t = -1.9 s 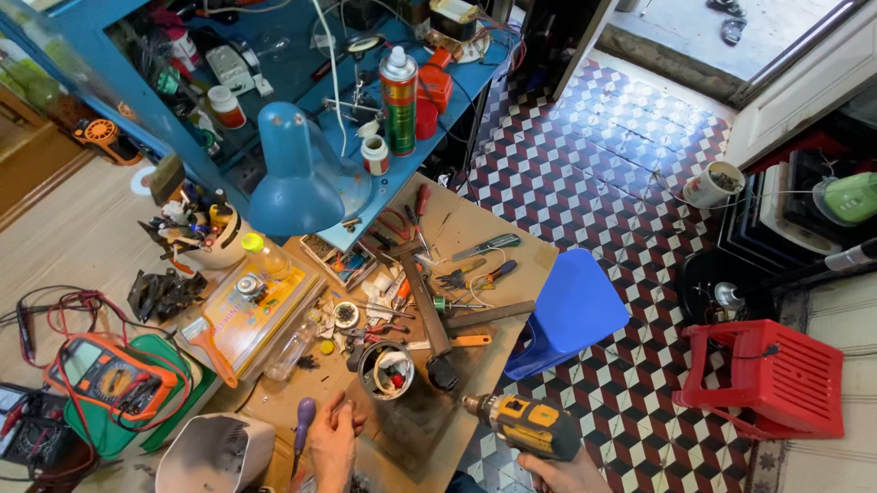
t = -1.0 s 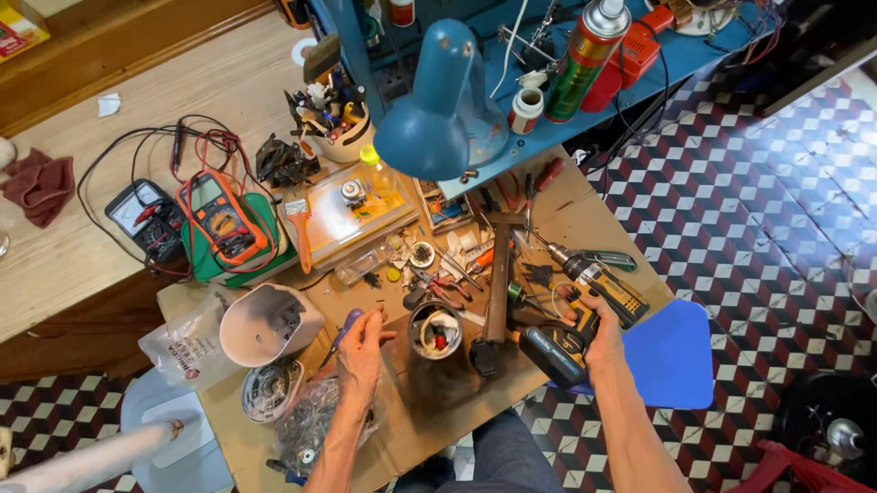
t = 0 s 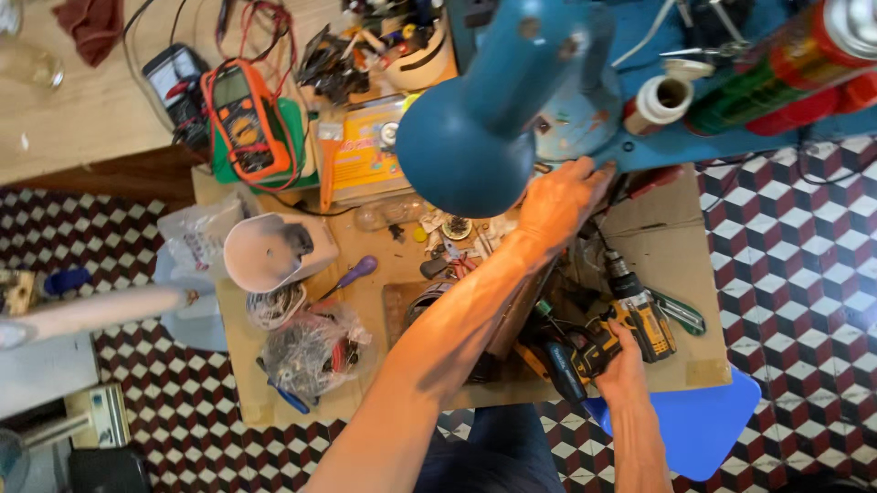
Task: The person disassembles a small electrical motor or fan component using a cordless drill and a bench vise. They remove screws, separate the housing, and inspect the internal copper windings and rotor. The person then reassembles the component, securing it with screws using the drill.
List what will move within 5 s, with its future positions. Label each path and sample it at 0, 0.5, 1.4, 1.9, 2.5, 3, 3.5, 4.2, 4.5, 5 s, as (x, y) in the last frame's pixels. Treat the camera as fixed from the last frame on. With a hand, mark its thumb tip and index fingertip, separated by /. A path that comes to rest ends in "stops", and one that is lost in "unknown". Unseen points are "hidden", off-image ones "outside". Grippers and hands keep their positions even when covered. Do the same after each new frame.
yellow and black cordless drill: (623, 329) (632, 305) (629, 297) stops
small metal washer: (554, 219) (481, 271) (459, 278) (453, 274) (456, 269) (532, 290) (554, 301) hidden hidden hidden
crumpled white tissue: (433, 223) (433, 223) (433, 223) (433, 223) (433, 223) (433, 223) (433, 223) (495, 241) (461, 249) (435, 255)
left hand: (595, 185)/(608, 164) (471, 277)/(481, 274) (454, 279)/(469, 285) (451, 283)/(464, 273) (450, 264)/(464, 268) (480, 246)/(482, 231) (508, 209)/(506, 208) (460, 264)/(477, 250) (432, 277)/(451, 264) (395, 274)/(408, 270)
right hand: (612, 320)/(600, 315) (611, 316)/(632, 328) (471, 280)/(472, 277) (473, 269)/(471, 268) (474, 267)/(470, 275) (545, 292)/(542, 295) (566, 309)/(559, 313) (488, 265)/(483, 258) (453, 277)/(450, 278) (563, 302)/(558, 298)

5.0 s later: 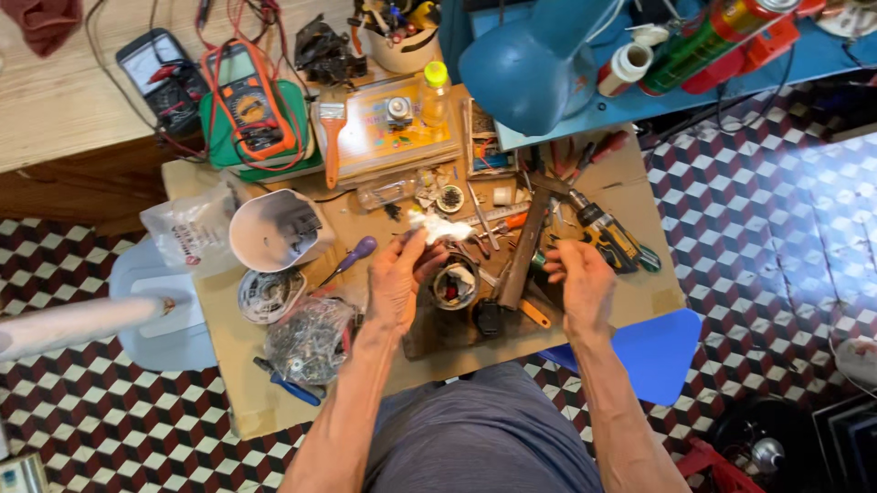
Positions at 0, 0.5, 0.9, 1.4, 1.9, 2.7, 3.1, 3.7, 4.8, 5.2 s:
yellow and black cordless drill: (607, 240) (607, 240) (607, 240) (607, 240) (607, 240) (608, 239) (605, 234) (489, 394) outside outside
small metal washer: hidden hidden hidden hidden (437, 259) (410, 283) (329, 325) (223, 380) hidden hidden
crumpled white tissue: (441, 227) (444, 242) (442, 229) (424, 240) (390, 242) stops
left hand: (420, 236)/(429, 234) (434, 263)/(442, 255) (434, 263)/(441, 254) (401, 269)/(407, 269) (425, 273)/(433, 256) (403, 289)/(402, 279) (344, 368)/(345, 361) (223, 390)/(222, 381) (163, 378)/(176, 363) outside
right hand: (567, 251)/(559, 251) (576, 246)/(573, 244) (452, 257)/(448, 251) (432, 257)/(432, 253) (451, 259)/(445, 256) (598, 242)/(603, 238) (549, 225)/(550, 222) (486, 349)/(480, 324) outside/(151, 477) outside

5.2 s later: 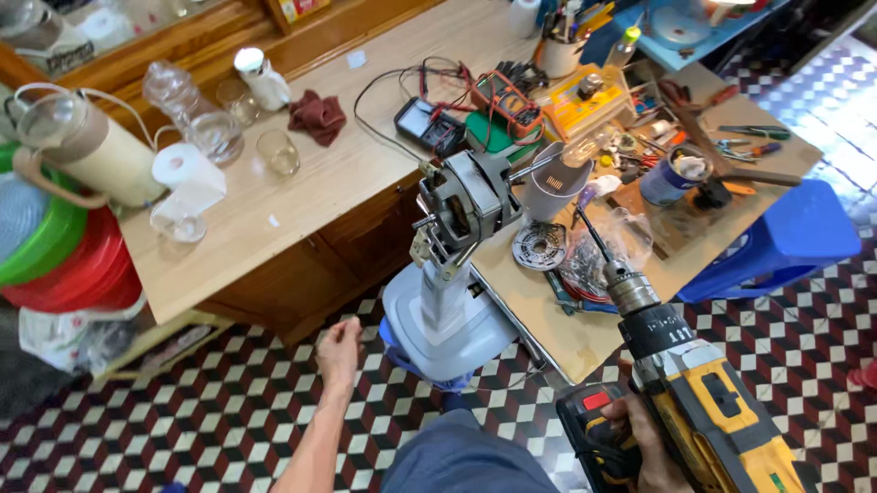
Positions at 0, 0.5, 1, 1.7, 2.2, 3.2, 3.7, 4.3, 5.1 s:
yellow and black cordless drill: (692, 411) (495, 463) (377, 412) (370, 384) (360, 361) (534, 396) (572, 401) (652, 380) (726, 328)
grey fan motor on white stand: (469, 200) (469, 200) (486, 188) (493, 184) (492, 175) (507, 183) (504, 187) (504, 182) (514, 209)
left hand: (354, 318)/(358, 321) (467, 112)/(484, 95) (534, 169)/(557, 167) (543, 142)/(555, 164) (514, 160)/(558, 162) (512, 185)/(547, 162) (512, 185)/(547, 159) (521, 188)/(533, 155) (527, 204)/(520, 166)
right hand: (604, 403)/(627, 367) (478, 434)/(505, 409) (405, 401)/(423, 379) (384, 373)/(395, 339) (381, 332)/(425, 336) (517, 365)/(535, 354) (545, 370)/(566, 358) (631, 359)/(622, 339) (683, 326)/(673, 303)

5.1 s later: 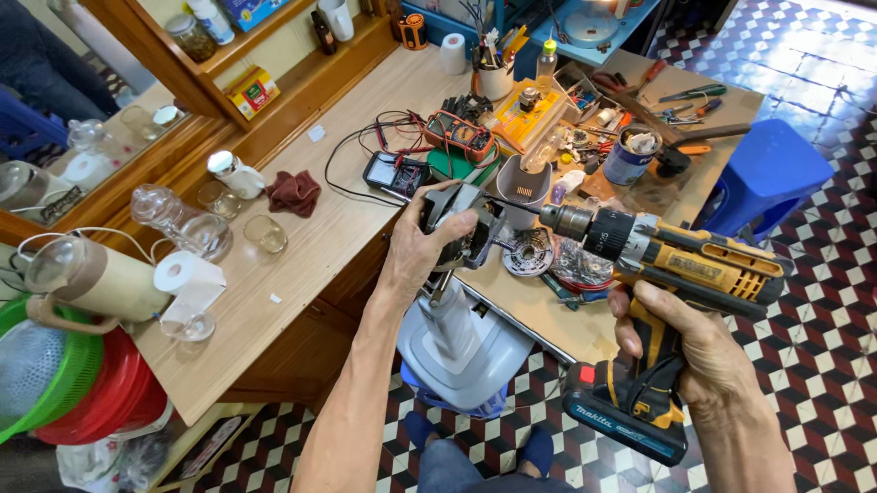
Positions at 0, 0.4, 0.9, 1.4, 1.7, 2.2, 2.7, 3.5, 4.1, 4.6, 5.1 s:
yellow and black cordless drill: (676, 281) (677, 282) (671, 282) (661, 296) (659, 311) (665, 345) (635, 354) (613, 376) (616, 375) (612, 381) (609, 380)
left hand: (468, 218)/(458, 187) (473, 222)/(460, 193) (470, 220)/(457, 192) (464, 223)/(456, 185) (456, 224)/(450, 187) (454, 230)/(451, 189) (459, 232)/(457, 185) (446, 226)/(454, 190) (452, 226)/(456, 190) (459, 223)/(458, 190) (460, 222)/(458, 189)
right hand: (640, 290)/(629, 271) (642, 289)/(630, 268) (641, 288)/(631, 264) (640, 301)/(611, 281) (639, 319)/(616, 291) (630, 345)/(622, 319) (602, 356)/(578, 343) (584, 378)/(564, 358) (590, 375)/(567, 356) (582, 384)/(564, 366) (583, 385)/(564, 363)

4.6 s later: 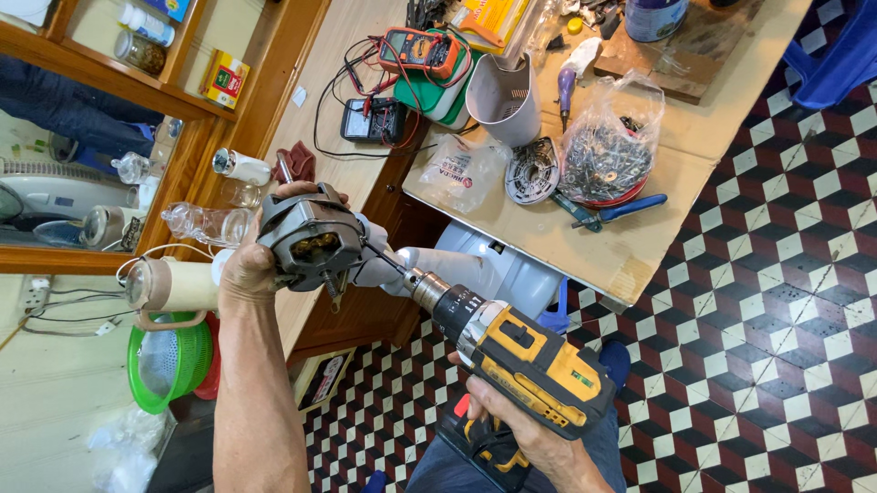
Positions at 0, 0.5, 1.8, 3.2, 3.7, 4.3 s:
yellow and black cordless drill: (523, 373) (522, 371) (506, 354) (507, 243) (512, 238) (513, 231)
grey fan motor on white stand: (311, 238) (309, 238) (287, 255) (275, 248) stops
left hand: (264, 256)/(314, 184) (263, 255)/(313, 182) (250, 273)/(283, 206) (251, 244)/(267, 203) (258, 246)/(268, 208) (258, 249)/(269, 213)
right hand: (478, 384)/(470, 358) (483, 383)/(471, 355) (459, 367)/(460, 358) (479, 258)/(472, 242) (481, 261)/(474, 244) (482, 249)/(471, 235)

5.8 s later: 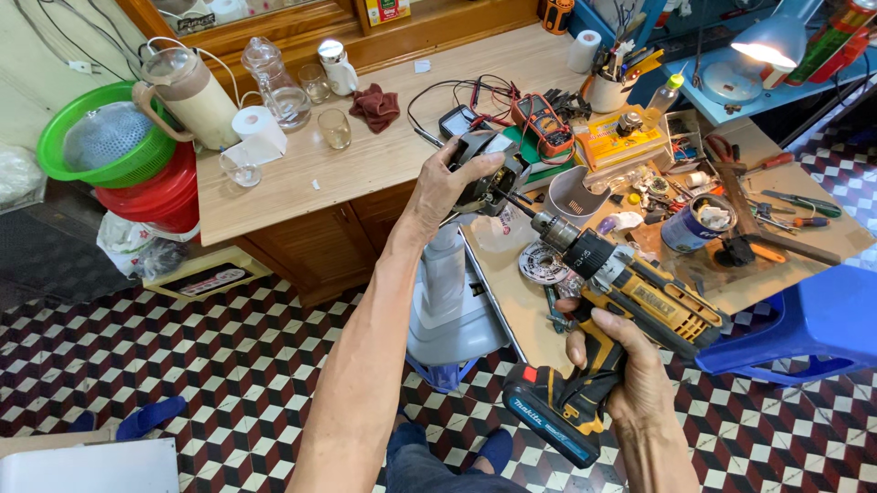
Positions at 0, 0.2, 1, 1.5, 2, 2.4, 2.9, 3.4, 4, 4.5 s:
yellow and black cordless drill: (633, 308) (640, 315) (638, 309) (645, 315) (643, 306) (647, 308) stops
right hand: (600, 314)/(583, 289) (605, 324)/(593, 299) (603, 316)/(587, 293) (595, 318)/(588, 298) (604, 309)/(597, 296) stops

